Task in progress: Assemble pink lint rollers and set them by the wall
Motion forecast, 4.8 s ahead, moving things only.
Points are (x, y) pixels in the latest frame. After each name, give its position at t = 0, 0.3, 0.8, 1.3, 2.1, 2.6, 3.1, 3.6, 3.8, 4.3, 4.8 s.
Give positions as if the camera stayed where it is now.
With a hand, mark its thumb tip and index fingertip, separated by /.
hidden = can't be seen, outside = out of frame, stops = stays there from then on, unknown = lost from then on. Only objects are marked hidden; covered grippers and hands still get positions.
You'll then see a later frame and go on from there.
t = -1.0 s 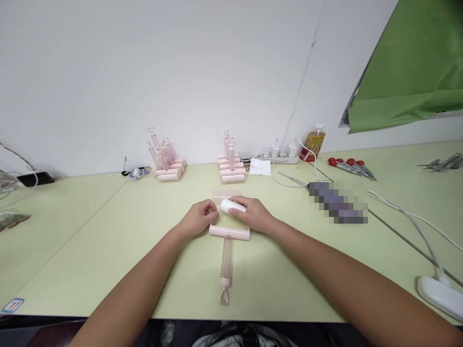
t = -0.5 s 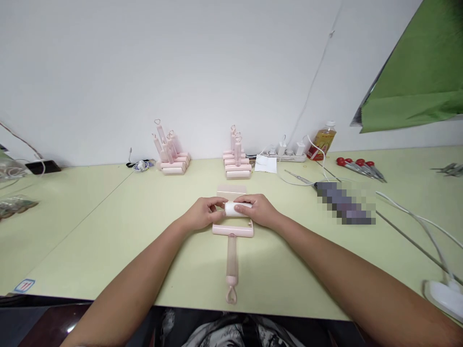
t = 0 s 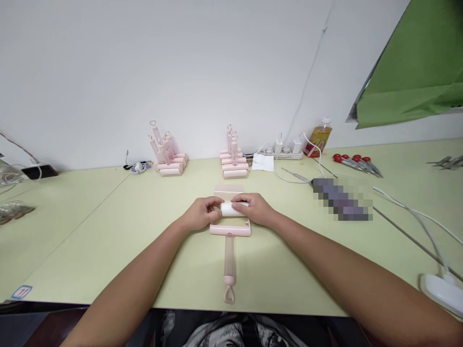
white lint paper roll: (233, 209) (232, 207) (235, 204) (234, 201) (225, 194) (223, 195) (220, 185) (260, 177) (255, 181) stops
pink roller frame: (230, 229) (230, 229) (230, 229) (230, 229) (230, 229) (230, 229) (230, 229) (231, 230) (231, 230) (229, 231) (219, 218)
translucent pink handle tube: (229, 255) (229, 255) (229, 255) (229, 255) (229, 255) (229, 255) (229, 255) (229, 255) (230, 257) (226, 258) (230, 217)
left hand: (220, 214)/(226, 207) (216, 212)/(221, 207) (216, 209)/(219, 206) (225, 204)/(224, 208) (214, 194)/(213, 199) (212, 193)/(211, 197) (210, 187)/(208, 193) (239, 222)/(236, 211) (244, 236)/(240, 216) (239, 233)/(228, 237) (226, 204)/(218, 213)
right hand: (232, 206)/(230, 206) (233, 204)/(230, 203) (238, 195)/(237, 195) (238, 192)/(235, 195) (240, 198)/(232, 191) (236, 200)/(236, 197) (234, 208)/(232, 199) (252, 184)/(258, 184) (251, 188)/(256, 187) (258, 178)/(272, 164) (236, 226)/(232, 224)

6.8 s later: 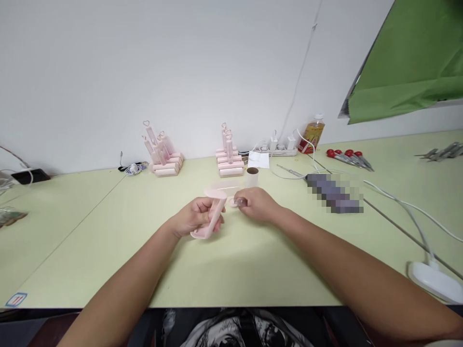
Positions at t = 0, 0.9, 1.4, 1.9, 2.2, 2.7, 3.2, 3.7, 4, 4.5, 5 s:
pink roller frame: (213, 217) (231, 200) (229, 195) stops
translucent pink handle tube: (239, 202) (225, 236) (224, 223) (212, 198) (217, 203) (218, 213) (214, 215) (204, 213) (210, 196) (254, 170) (258, 169)
pink handle cap with hanging loop: hidden hidden hidden (231, 206) (232, 204) (225, 212) (226, 212) (247, 204) (248, 207) stops
left hand: (217, 215)/(221, 214) (227, 197)/(226, 199) (223, 189)/(221, 198) (201, 191)/(198, 191) (206, 197)/(200, 202) (227, 218)/(218, 219) (226, 226)/(215, 226) (212, 197)/(213, 202) (204, 187)/(204, 190) (227, 204)/(226, 202) (222, 200)/(220, 207)
right hand: (241, 204)/(237, 209) (232, 234)/(225, 234) (228, 221)/(219, 217) (221, 209)/(228, 215) (223, 200)/(234, 220) (221, 206)/(234, 223) (226, 207)/(235, 225) (248, 210)/(259, 210) (248, 210)/(261, 210) (252, 175)/(254, 167) (252, 171)/(253, 169)

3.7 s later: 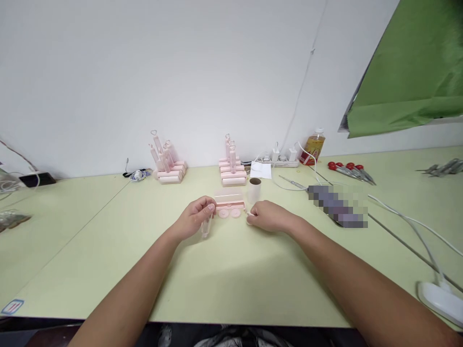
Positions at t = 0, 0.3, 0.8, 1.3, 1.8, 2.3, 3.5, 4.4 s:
translucent pink handle tube: (207, 222) (213, 205) (258, 181) (261, 179) hidden hidden hidden hidden
pink handle cap with hanging loop: (250, 214) (251, 217) (251, 218) (251, 218) (251, 218) (251, 218) (250, 215) (261, 182)
left hand: (216, 206)/(216, 211) (208, 196)/(207, 198) (231, 213)/(229, 211) (226, 209)/(223, 216) stops
right hand: (250, 220)/(262, 220) (250, 220)/(264, 221) (256, 185)/(258, 177) (255, 181)/(256, 179) (252, 187)/(251, 182) (251, 191)/(252, 181) (248, 215)/(249, 216) (264, 181)/(264, 183)

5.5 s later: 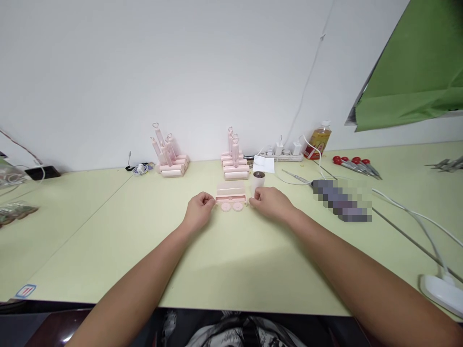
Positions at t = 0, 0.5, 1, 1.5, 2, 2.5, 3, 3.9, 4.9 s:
left hand: (212, 201)/(212, 204) (216, 202)/(215, 207) (217, 203)/(216, 203) (219, 208)/(217, 203) (220, 207)/(219, 199) (226, 219)/(227, 213) stops
right hand: (253, 200)/(259, 204) (252, 196)/(255, 202) (253, 196)/(253, 200) (253, 196)/(251, 200) (241, 214)/(238, 216) (240, 215)/(243, 217) (246, 197)/(241, 198) (260, 183)/(256, 174) (254, 189)/(256, 181)

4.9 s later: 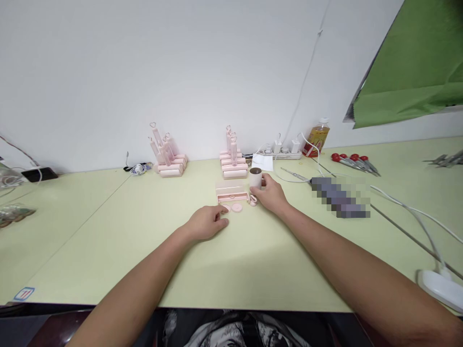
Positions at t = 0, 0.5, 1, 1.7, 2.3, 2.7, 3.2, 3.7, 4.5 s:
white lint paper roll: (255, 179) (268, 170) (266, 174) (224, 212) (210, 197) (212, 198) stops
round pink roll end cap: (237, 207) (237, 207) (237, 207) hidden hidden (242, 221) (238, 209) (235, 207) hidden
left hand: (227, 221)/(228, 215) (227, 221)/(228, 215) (227, 221)/(228, 215) (227, 213)/(221, 200) (207, 192)/(200, 190) (208, 192)/(202, 190) (212, 194)/(206, 190) (219, 197)/(212, 194) (219, 197)/(209, 186)
right hand: (252, 188)/(255, 180) (259, 177)/(269, 165) (260, 178)/(267, 175) (228, 218)/(222, 213) (239, 220)/(231, 211) (241, 229)/(239, 223) (232, 204)/(232, 202) (240, 189)/(226, 196) (244, 188)/(228, 186)

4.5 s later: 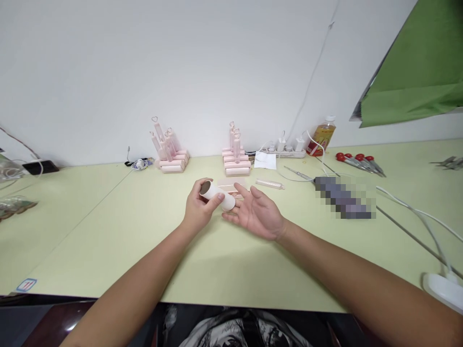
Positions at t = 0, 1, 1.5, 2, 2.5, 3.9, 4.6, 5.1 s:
white lint paper roll: (218, 195) (212, 194) (220, 202) (227, 206) (226, 202) (208, 196) (221, 204) (220, 203)
pink roller frame: (236, 194) (236, 194) (236, 194) hidden hidden (243, 227) (233, 220) (234, 217)
round pink roll end cap: hidden hidden (242, 215) (237, 194) (233, 192) hidden hidden hidden
left hand: (222, 193)/(212, 181) (219, 189)/(215, 187) (229, 201)/(226, 193) (236, 215)/(239, 198) (236, 209)/(236, 195) (213, 185)/(212, 183) (227, 195)/(225, 190) (227, 194)/(226, 188)
right hand: (248, 185)/(231, 182) (232, 218)/(230, 219) (240, 217)/(244, 216) (236, 200)/(242, 200) (236, 203)/(249, 170) (245, 200)/(243, 202) (233, 199)/(241, 207) (238, 195)/(244, 202)

